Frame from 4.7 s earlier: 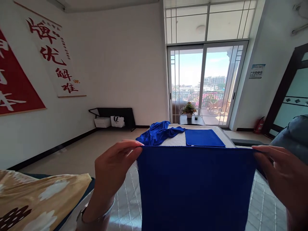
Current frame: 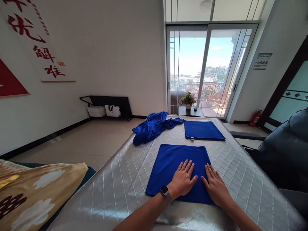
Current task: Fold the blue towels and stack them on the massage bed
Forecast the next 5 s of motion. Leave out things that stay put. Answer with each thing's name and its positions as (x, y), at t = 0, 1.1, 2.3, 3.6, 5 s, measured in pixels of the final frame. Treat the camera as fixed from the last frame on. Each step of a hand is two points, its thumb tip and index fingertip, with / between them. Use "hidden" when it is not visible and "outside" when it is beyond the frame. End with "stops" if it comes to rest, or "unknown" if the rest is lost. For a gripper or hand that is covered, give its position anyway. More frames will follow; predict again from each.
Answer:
left hand: (198, 178)/(195, 165) (202, 163)/(197, 154) (197, 155)/(193, 148) (171, 151)/(166, 144) (171, 151)/(167, 144)
right hand: (202, 178)/(205, 167) (199, 162)/(202, 154) (198, 154)/(200, 148) (198, 153)/(200, 147) (196, 153)/(199, 147)

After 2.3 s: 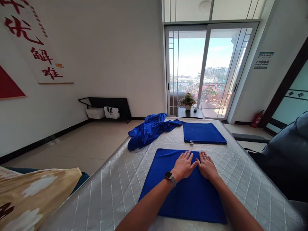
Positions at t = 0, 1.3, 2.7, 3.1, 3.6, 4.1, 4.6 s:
left hand: (195, 162)/(192, 153) (168, 156)/(162, 149) (167, 157)/(163, 149) (167, 156)/(163, 149) (172, 154)/(165, 148) (191, 157)/(187, 151) (168, 156)/(162, 149)

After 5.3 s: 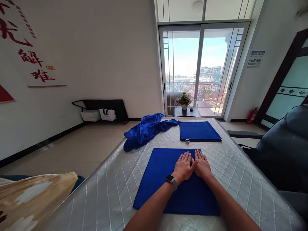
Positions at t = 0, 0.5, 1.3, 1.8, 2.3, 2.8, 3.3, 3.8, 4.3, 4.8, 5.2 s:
left hand: (195, 163)/(191, 155) (161, 161)/(155, 154) (195, 173)/(191, 160) (162, 175)/(156, 163) (161, 174)/(154, 163) (195, 183)/(191, 168) (152, 192)/(149, 176) (185, 197)/(182, 177) (165, 205)/(162, 184) (153, 197)/(151, 180) (200, 184)/(198, 169)
right hand: (193, 160)/(196, 152) (192, 159)/(196, 151) (194, 169)/(197, 159) (193, 167)/(197, 158) (194, 180)/(198, 168) (195, 180)/(198, 168) (195, 182)/(199, 170) (197, 195)/(201, 179) (197, 195)/(201, 179) (197, 187)/(200, 174) (196, 178)/(195, 167)

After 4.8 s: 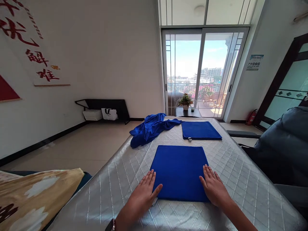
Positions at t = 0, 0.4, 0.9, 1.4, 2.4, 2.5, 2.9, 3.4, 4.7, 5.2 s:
left hand: (161, 185)/(158, 172) (203, 174)/(201, 162) (164, 174)/(160, 162) (167, 171)/(162, 159) (168, 150)/(163, 145) (169, 150)/(163, 145) (180, 148)/(172, 143) (184, 156)/(179, 149) (193, 163)/(188, 153) (176, 164)/(171, 155)
right hand: (200, 177)/(202, 166) (198, 170)/(198, 161) (197, 168)/(200, 159) (195, 152)/(198, 146) (196, 152)/(198, 147) (195, 153)/(198, 147) (195, 154)/(198, 147) (195, 154)/(198, 147) (197, 162)/(200, 154) (197, 162)/(200, 154)

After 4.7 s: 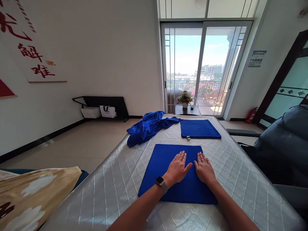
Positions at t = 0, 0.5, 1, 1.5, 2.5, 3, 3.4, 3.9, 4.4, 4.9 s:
left hand: (190, 164)/(186, 153) (174, 165)/(169, 155) (164, 166)/(159, 157) (192, 174)/(188, 162) (166, 182)/(161, 167) (196, 193)/(194, 173) (155, 194)/(153, 176) (197, 203)/(197, 178) (167, 208)/(169, 187) (167, 208)/(168, 188)
right hand: (195, 162)/(199, 154) (195, 162)/(199, 154) (196, 169)/(199, 160) (197, 173)/(199, 162) (198, 185)/(201, 171) (198, 186)/(200, 173) (198, 188)/(201, 174) (197, 196)/(200, 181) (197, 196)/(200, 180) (197, 180)/(199, 168)

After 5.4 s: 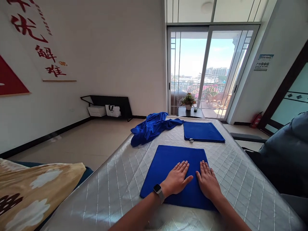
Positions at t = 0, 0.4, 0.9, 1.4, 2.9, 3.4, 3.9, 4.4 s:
left hand: (191, 178)/(190, 165) (160, 172)/(157, 160) (180, 164)/(174, 154) (180, 159)/(176, 151) (168, 150)/(163, 144) (166, 150)/(162, 145) (164, 162)/(163, 161) (149, 201)/(150, 194)
right hand: (198, 174)/(200, 164) (198, 172)/(201, 162) (196, 161)/(199, 153) (196, 160)/(199, 153) (196, 154)/(199, 148) (196, 154)/(198, 148) (202, 171)/(196, 172) (215, 210)/(209, 210)

